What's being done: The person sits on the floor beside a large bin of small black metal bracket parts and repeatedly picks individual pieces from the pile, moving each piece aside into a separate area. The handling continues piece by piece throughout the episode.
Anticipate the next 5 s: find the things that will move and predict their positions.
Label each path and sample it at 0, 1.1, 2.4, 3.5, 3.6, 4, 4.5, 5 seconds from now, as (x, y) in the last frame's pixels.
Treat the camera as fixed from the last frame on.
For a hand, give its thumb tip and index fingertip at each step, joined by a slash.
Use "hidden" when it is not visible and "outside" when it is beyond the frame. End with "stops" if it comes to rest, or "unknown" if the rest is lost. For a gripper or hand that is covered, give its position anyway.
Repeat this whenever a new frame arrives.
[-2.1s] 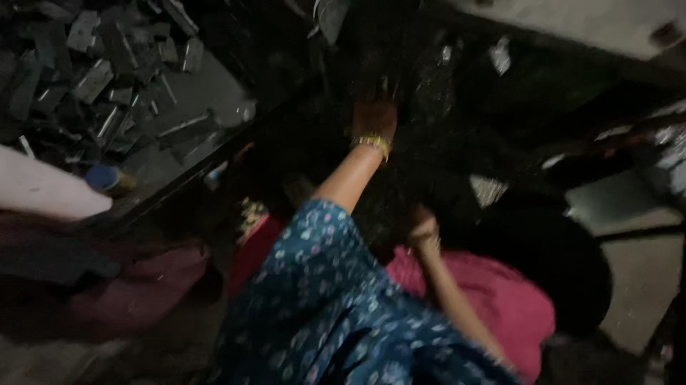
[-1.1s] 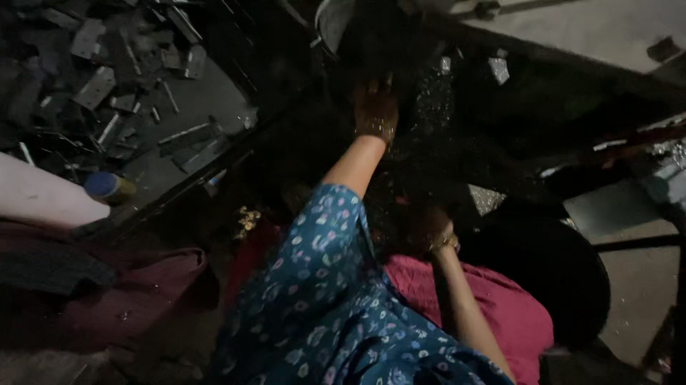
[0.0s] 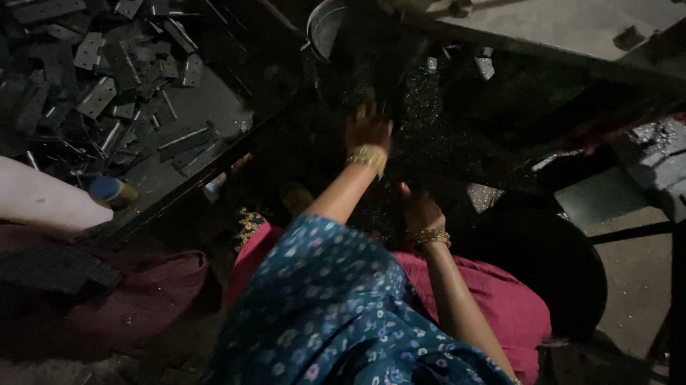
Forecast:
dark metal hinge: (187, 141) (187, 141) (206, 130) (375, 103) (367, 102) (375, 95) (372, 90) hidden
left hand: (396, 125)/(385, 114) (387, 107)/(386, 92) (216, 137)/(192, 118) (393, 102)/(388, 90) (393, 129)/(379, 125) (393, 120)/(384, 110) (386, 116)/(380, 107) (385, 104)/(384, 82)
right hand: (404, 184)/(413, 202) (398, 213)/(406, 205) (426, 172)/(452, 169) (402, 196)/(420, 186) (401, 195)/(416, 192) (394, 201)/(410, 205) (396, 210)/(405, 203) (395, 216)/(396, 200)

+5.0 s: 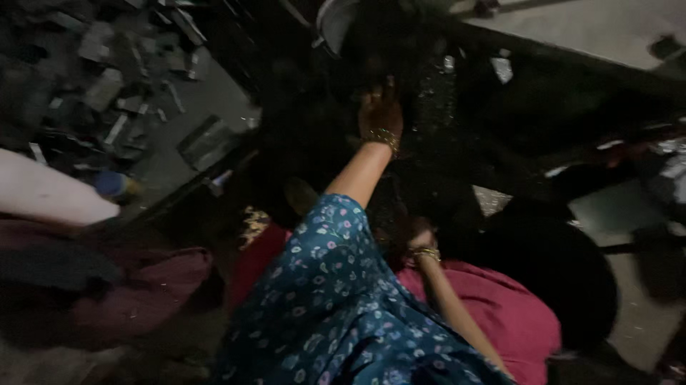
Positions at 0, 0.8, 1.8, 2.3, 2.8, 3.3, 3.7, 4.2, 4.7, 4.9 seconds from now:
dark metal hinge: (199, 137) (199, 137) (199, 137) (199, 137) (199, 137) (199, 137) (199, 137) (215, 127) (175, 110) (307, 107)
left hand: (395, 103)/(395, 80) (379, 141)/(384, 124) (400, 125)/(395, 103) (395, 110)/(397, 89) (395, 107)/(395, 94) (399, 101)/(399, 84) (400, 101)/(398, 88) (224, 134)/(200, 108) (202, 113)/(188, 113) (297, 105)/(298, 91)
right hand: (401, 218)/(402, 202) (426, 178)/(447, 173) (399, 207)/(416, 207) (402, 215)/(413, 208) (405, 213)/(413, 200) (409, 205)/(417, 197) (414, 205)/(422, 196) (449, 168)/(466, 162) (427, 173)/(445, 175) (422, 180)/(438, 182)

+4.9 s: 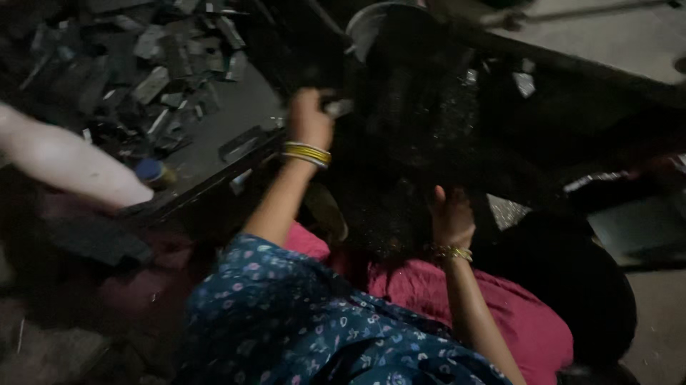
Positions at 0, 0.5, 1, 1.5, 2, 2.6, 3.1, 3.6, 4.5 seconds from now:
dark metal hinge: (334, 108) (405, 121) (402, 110) (403, 109) hidden hidden hidden hidden hidden
left hand: (322, 108)/(323, 95) (417, 149)/(414, 123) (414, 133)/(411, 113) (417, 125)/(423, 99) (417, 118)/(420, 95) (420, 113)/(424, 95) (423, 110)/(421, 102) (433, 112)/(434, 98) (424, 142)/(415, 136)
right hand: (438, 188)/(454, 191) (426, 196)/(440, 211) (416, 212)/(429, 218) (417, 215)/(427, 215) (417, 220)/(424, 222) (416, 219)/(424, 221) (424, 209)/(439, 215) (442, 181)/(453, 192) (424, 187)/(439, 204)

